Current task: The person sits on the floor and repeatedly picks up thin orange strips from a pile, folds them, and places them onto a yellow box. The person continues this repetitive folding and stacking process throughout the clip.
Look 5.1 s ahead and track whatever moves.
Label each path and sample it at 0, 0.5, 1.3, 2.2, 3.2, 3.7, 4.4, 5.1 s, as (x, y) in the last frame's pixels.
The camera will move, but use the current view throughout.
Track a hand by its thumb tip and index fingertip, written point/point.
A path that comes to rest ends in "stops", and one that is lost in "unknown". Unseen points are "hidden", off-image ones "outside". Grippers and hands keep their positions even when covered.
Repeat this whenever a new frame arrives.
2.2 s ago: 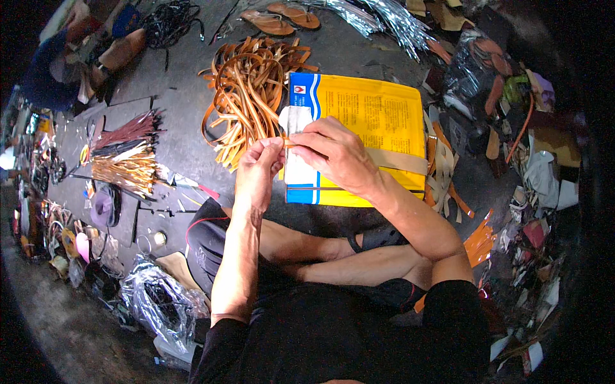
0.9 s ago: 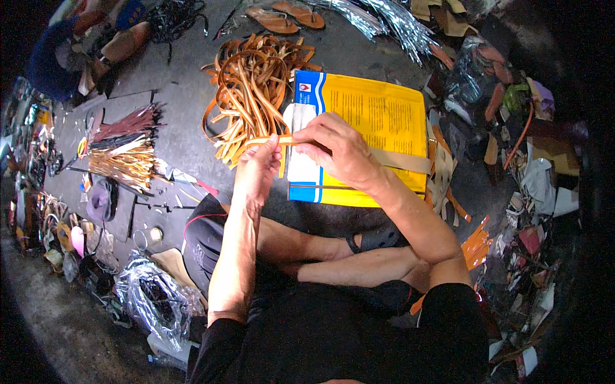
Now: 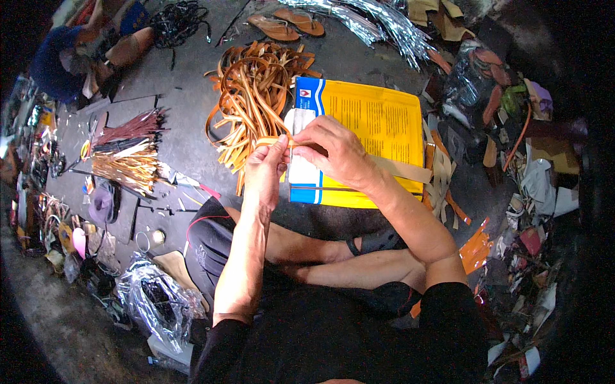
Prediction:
orange strip with tan backing: (332, 154) (294, 143) (275, 145) (259, 144) hidden hidden hidden hidden
orange strip with tan backing: hidden hidden hidden hidden hidden (432, 177) (424, 181) (389, 164)
left hand: (280, 138)/(284, 146) (259, 138)/(261, 145) (257, 141)/(259, 148) (232, 143)/(232, 150) (226, 100)/(222, 94) (246, 147)/(247, 134) (376, 198)/(358, 196) (291, 141)/(288, 141)
right hand: (301, 151)/(305, 143) (303, 151)/(307, 145) (307, 153)/(309, 146) (310, 148)/(310, 143) (488, 155)/(485, 147) (430, 181)/(436, 182) (492, 181)/(488, 179) (309, 144)/(309, 134)

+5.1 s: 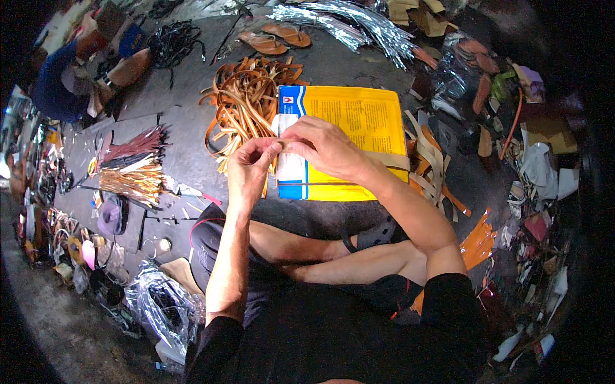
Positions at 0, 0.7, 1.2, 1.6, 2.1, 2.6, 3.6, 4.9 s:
orange strip with tan backing: (370, 157) (358, 161) (359, 159) (355, 158) (334, 155) (328, 155) (286, 147) (270, 148)
left hand: (278, 145)/(276, 145) (273, 143)/(277, 149) (272, 146)/(277, 150) (261, 148)/(266, 152) (236, 152)/(241, 151) (263, 147)/(265, 150) (265, 144)/(269, 150) (254, 147)/(255, 150)
right hand: (293, 146)/(292, 137) (288, 157)/(290, 147) (291, 153)/(288, 144) (293, 153)/(292, 146) (289, 153)/(288, 146) (292, 153)/(290, 145) stops

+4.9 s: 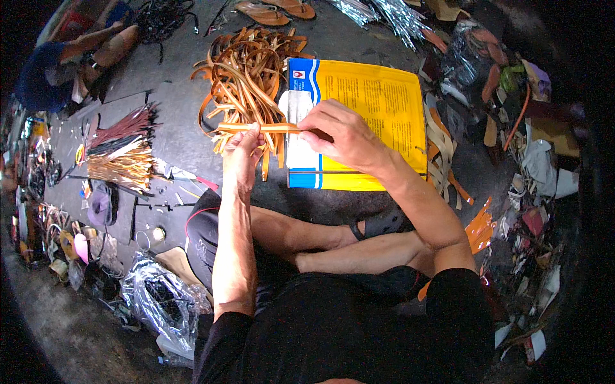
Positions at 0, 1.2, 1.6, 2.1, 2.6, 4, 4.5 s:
orange strip with tan backing: (274, 128) (251, 128) (229, 123) hidden hidden hidden hidden
orange strip with tan backing: hidden hidden hidden (435, 137) (442, 186) (382, 139) (375, 139)
left hand: (254, 126)/(256, 130) (218, 132)/(221, 135) (178, 80)/(192, 79) (233, 131)/(232, 119) (430, 220)/(428, 157) (284, 125)/(282, 127) (281, 119)/(283, 125)
right hand: (305, 135)/(307, 129) (303, 133)/(300, 127) (354, 158)/(349, 138) (443, 145)/(447, 141) (462, 181)/(459, 175) (308, 125)/(301, 117) (302, 134)/(301, 123)

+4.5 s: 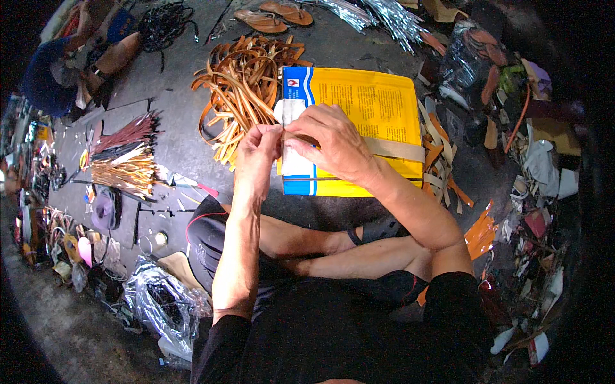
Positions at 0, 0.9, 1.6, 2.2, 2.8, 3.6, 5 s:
orange strip with tan backing: (370, 146) (367, 146) (338, 139) (313, 136) (290, 134) (280, 134) (253, 134)
left hand: (276, 128)/(280, 134) (263, 133)/(269, 136) (260, 131)/(271, 134) (251, 134)/(253, 136) (265, 131)/(268, 136) (270, 128)/(274, 134) (232, 137)/(233, 141)

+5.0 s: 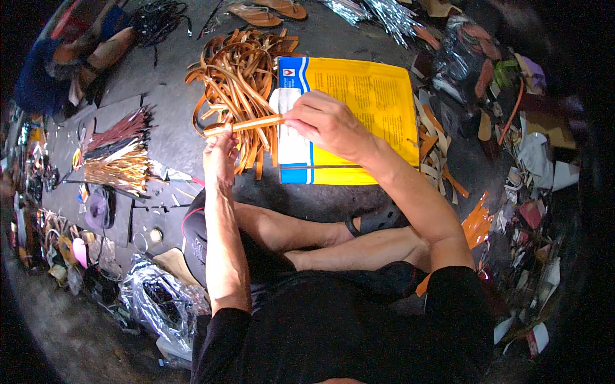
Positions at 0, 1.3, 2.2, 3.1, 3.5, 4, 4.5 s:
orange strip with tan backing: hidden (450, 145) (362, 141) (375, 142) (367, 138) (369, 138) (344, 134)
left hand: (228, 128)/(229, 133) (271, 144)/(271, 130) (273, 135)/(270, 133) (275, 121)/(276, 125) (270, 121)/(277, 125) (269, 122)/(276, 129) (247, 126)/(253, 133)
right hand: (298, 129)/(298, 122) (453, 160)/(453, 161) (439, 147)/(444, 143) (299, 128)/(293, 121) (292, 132)/(293, 124) (294, 132)/(294, 124) (300, 132)/(299, 124)

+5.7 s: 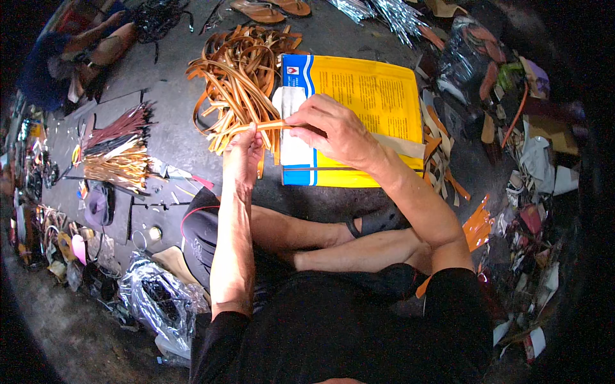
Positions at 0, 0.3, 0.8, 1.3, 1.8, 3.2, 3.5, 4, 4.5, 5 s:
orange strip with tan backing: (307, 127) (285, 120) (279, 121) (263, 123) (251, 123) hidden hidden hidden hidden hidden
orange strip with tan backing: hidden hidden hidden hidden hidden (452, 138) (481, 148) (377, 152) (332, 128) (311, 106)
left hand: (251, 125)/(253, 127) (235, 122)/(236, 125) (265, 118)/(270, 122) (247, 123)/(248, 129) (232, 124)/(234, 128) (211, 127)/(211, 115) (371, 142)/(366, 109) (294, 142)/(286, 143) (281, 123)/(276, 108) (230, 74)/(232, 67)
right hand: (298, 134)/(297, 124) (298, 130)/(298, 122) (297, 129)/(296, 121) (296, 126)/(296, 119) (300, 127)/(304, 122) (457, 137)/(458, 138) (492, 156)/(485, 151) (443, 171)/(440, 168) (377, 120)/(378, 111) (375, 150)/(378, 133)

